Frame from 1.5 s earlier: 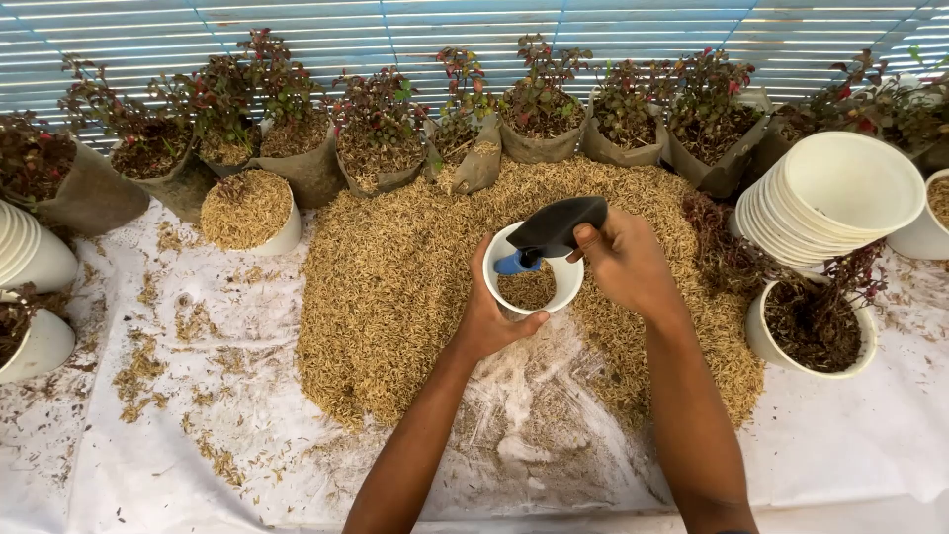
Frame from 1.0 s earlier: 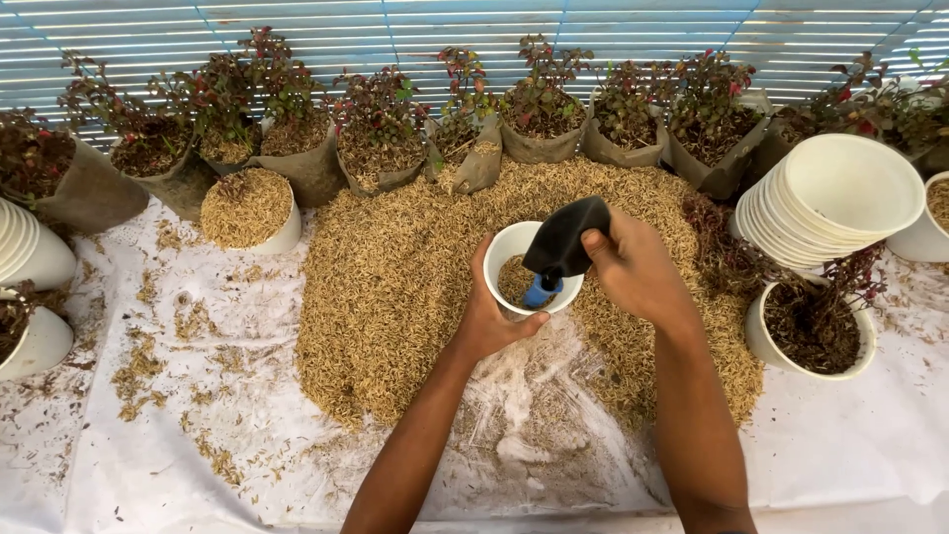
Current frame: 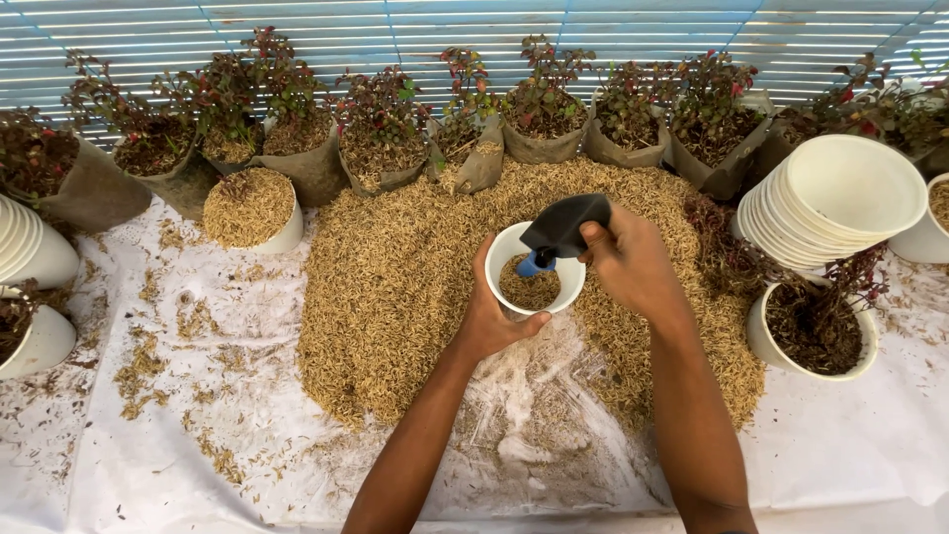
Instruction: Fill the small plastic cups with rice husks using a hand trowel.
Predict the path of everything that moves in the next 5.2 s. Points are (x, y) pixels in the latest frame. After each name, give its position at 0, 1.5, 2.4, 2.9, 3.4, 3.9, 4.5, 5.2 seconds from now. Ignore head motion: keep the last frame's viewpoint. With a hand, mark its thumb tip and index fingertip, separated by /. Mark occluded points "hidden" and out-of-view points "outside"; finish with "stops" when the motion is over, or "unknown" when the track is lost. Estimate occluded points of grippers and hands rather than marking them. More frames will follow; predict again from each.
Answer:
black hand trowel with blue handle: (559, 233) (565, 237) (551, 237) (573, 223) (587, 231) (587, 235) (572, 233) (575, 236)
right hand: (589, 223)/(576, 240) (597, 222)/(582, 243) (584, 229)/(566, 246) (603, 217)/(589, 233) (618, 221)/(612, 246) (623, 229)/(611, 245) (604, 229)/(593, 244) (606, 230)/(596, 245)

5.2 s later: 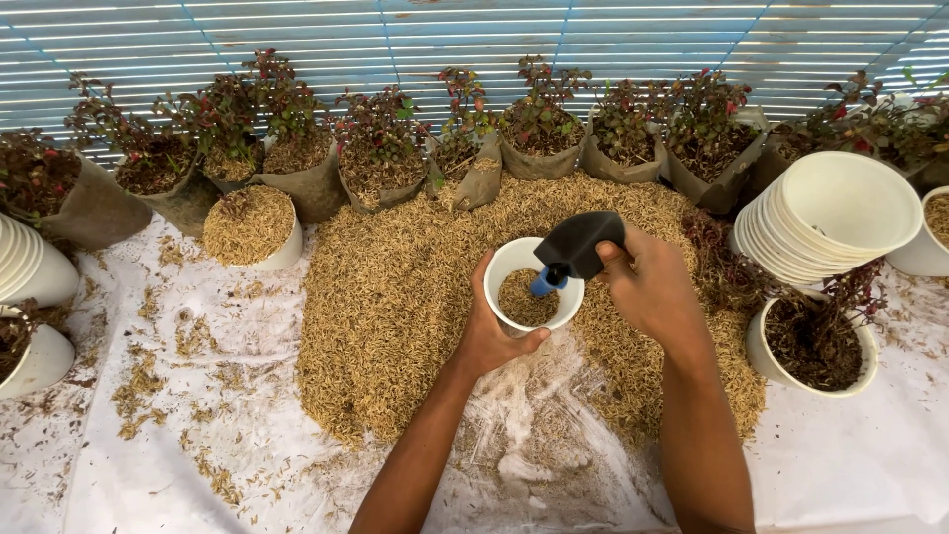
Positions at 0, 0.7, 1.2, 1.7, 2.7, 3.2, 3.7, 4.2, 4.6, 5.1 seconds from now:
black hand trowel with blue handle: (572, 251) (550, 253) (556, 245) (577, 249) (544, 257) (553, 260) (567, 263) (565, 263) (565, 268) (573, 256)
right hand: (603, 244)/(594, 259) (584, 242)/(567, 256) (589, 241)/(579, 256) (602, 245)/(599, 265) (577, 255)/(558, 263) (589, 245)/(573, 258) (594, 254)/(588, 265) (593, 256)/(585, 257) (594, 265)/(582, 269) (605, 257)/(594, 269)

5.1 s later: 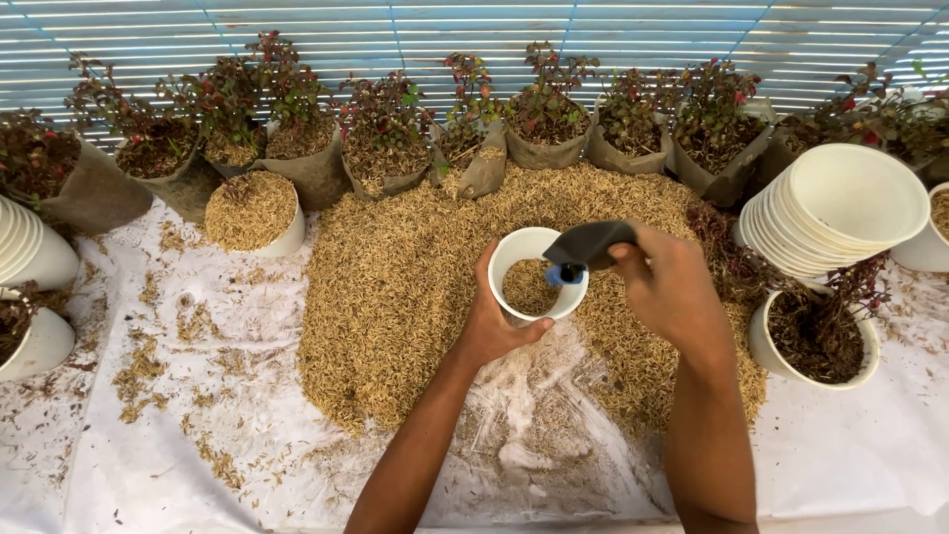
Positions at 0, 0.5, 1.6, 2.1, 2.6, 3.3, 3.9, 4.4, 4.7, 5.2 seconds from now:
black hand trowel with blue handle: (581, 249) (578, 241) (566, 236) (565, 240) (566, 233) (633, 225) (636, 224) (656, 314) (612, 368) (616, 345)
right hand: (614, 251)/(602, 263) (608, 241)/(598, 251) (601, 226)/(584, 242) (604, 236)/(590, 250) (543, 247)/(550, 241) (602, 218)/(594, 214) (629, 239)/(627, 217) (662, 355)/(659, 325) (631, 408)/(623, 380) (630, 380)/(637, 343)

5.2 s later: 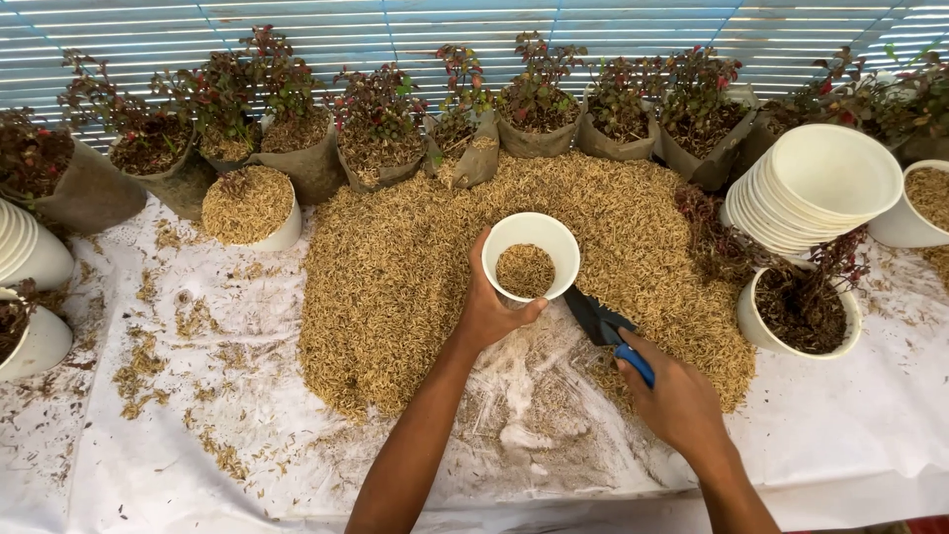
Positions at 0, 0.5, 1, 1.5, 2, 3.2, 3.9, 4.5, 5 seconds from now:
black hand trowel with blue handle: (607, 332) (616, 284) (638, 300) (603, 342) (611, 340) (574, 177) (528, 213) (549, 255) (570, 223)
right hand: (620, 365)/(626, 329) (637, 323)/(631, 289) (653, 349)/(658, 313) (613, 373)/(616, 354) (626, 377)/(631, 349) (608, 205)/(573, 206) (513, 258)/(511, 224) (554, 271)/(535, 242) (583, 228)/(572, 220)

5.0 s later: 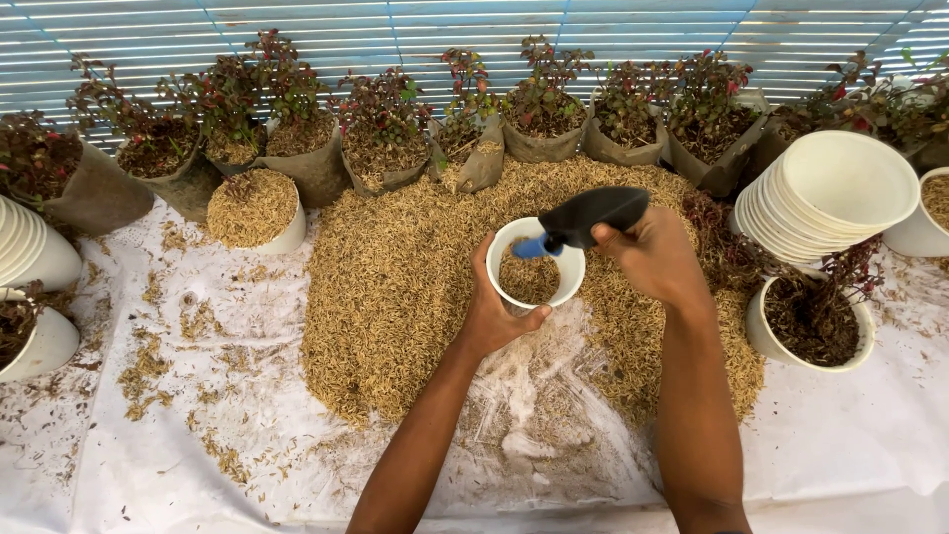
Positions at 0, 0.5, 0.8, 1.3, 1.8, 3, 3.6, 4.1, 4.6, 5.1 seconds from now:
black hand trowel with blue handle: (580, 223) (577, 229) (576, 230) (569, 227) (563, 234) (566, 236) (572, 230) (579, 217) (586, 225) (586, 230)
right hand: (593, 228)/(582, 220) (592, 236)/(580, 232) (593, 236)/(583, 228) (585, 238)/(573, 231) (579, 237)/(568, 233) (586, 235)/(572, 227) (594, 232)/(581, 229) (597, 220)/(591, 227) (604, 232)/(604, 244) (601, 231)/(606, 251)

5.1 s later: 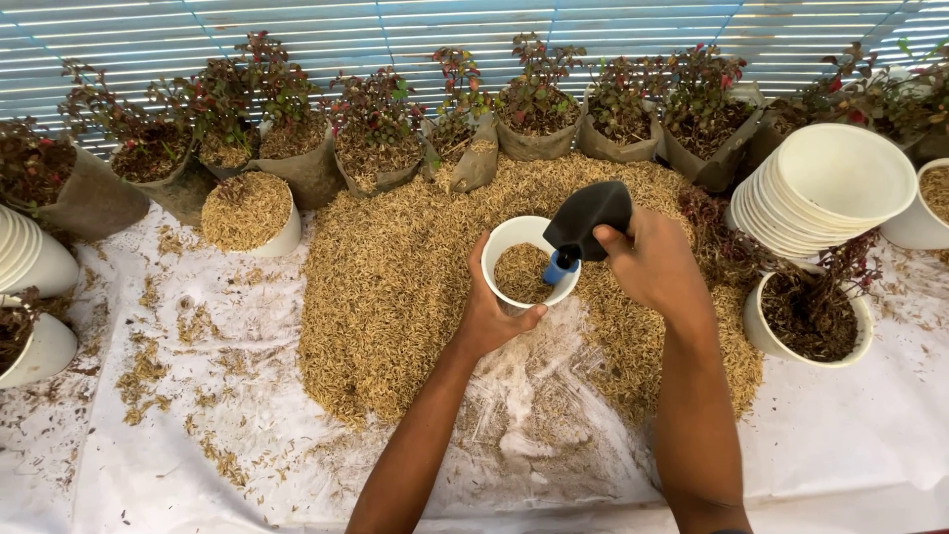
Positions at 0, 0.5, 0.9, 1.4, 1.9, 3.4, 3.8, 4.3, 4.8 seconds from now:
black hand trowel with blue handle: (583, 228) (577, 223) (569, 222) (560, 230) (570, 220) (569, 241) (560, 240) (547, 229) (556, 221)
right hand: (599, 229)/(603, 249) (599, 227)/(594, 242) (595, 221)/(583, 228) (584, 231)/(568, 229) (599, 230)/(587, 230) (593, 248)/(583, 254) (588, 242)/(571, 245) (570, 233)/(552, 236) (577, 223)/(567, 235)

